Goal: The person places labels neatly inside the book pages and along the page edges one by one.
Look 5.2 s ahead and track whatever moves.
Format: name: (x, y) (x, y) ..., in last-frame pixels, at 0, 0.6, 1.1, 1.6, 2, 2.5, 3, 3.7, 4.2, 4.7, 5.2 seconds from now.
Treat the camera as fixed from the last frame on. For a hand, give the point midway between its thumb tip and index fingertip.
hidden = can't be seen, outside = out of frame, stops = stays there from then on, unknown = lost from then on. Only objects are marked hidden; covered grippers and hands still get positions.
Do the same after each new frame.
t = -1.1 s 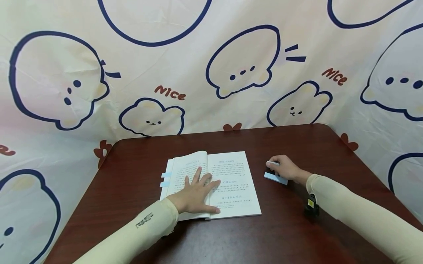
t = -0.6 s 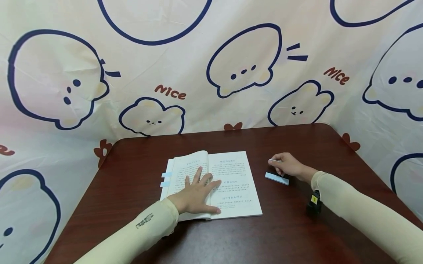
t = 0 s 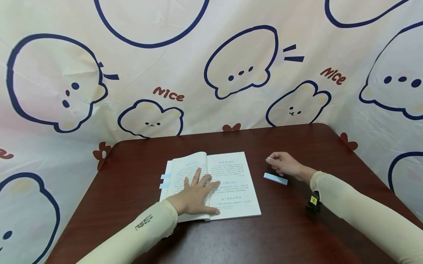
light blue sticky label: (272, 158) (272, 163) (271, 164) (264, 165) (266, 166) (267, 165) (263, 165) (255, 165) (252, 163) (250, 162) (246, 161)
right hand: (263, 162) (264, 165) (263, 167) (260, 166) (263, 164) (263, 165) (260, 167) (253, 168) (250, 166) (247, 165) (243, 164)

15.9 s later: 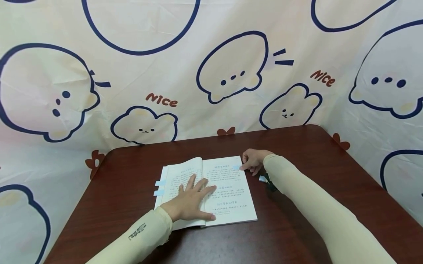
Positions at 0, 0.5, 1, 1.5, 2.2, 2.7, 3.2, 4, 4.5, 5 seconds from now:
light blue sticky label pad: (264, 179) (264, 179) (264, 179) (264, 179) (264, 179) (264, 179) (264, 179) (275, 182) (274, 182) (276, 185)
right hand: (239, 166) (235, 167) (234, 166) (238, 164) (239, 164) (248, 160) (258, 172) (264, 179) (265, 177) (263, 173)

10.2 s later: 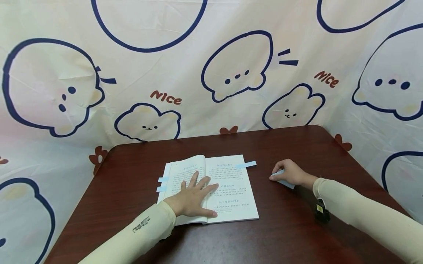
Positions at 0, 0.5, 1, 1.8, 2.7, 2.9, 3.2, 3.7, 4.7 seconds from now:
light blue sticky label: (278, 173) (279, 172) (278, 171) (277, 170) (278, 167) (279, 164) (278, 164) (276, 166) (271, 169)
right hand: (267, 177) (268, 176) (267, 174) (266, 172) (267, 169) (268, 167) (269, 165) (267, 168) (267, 169)

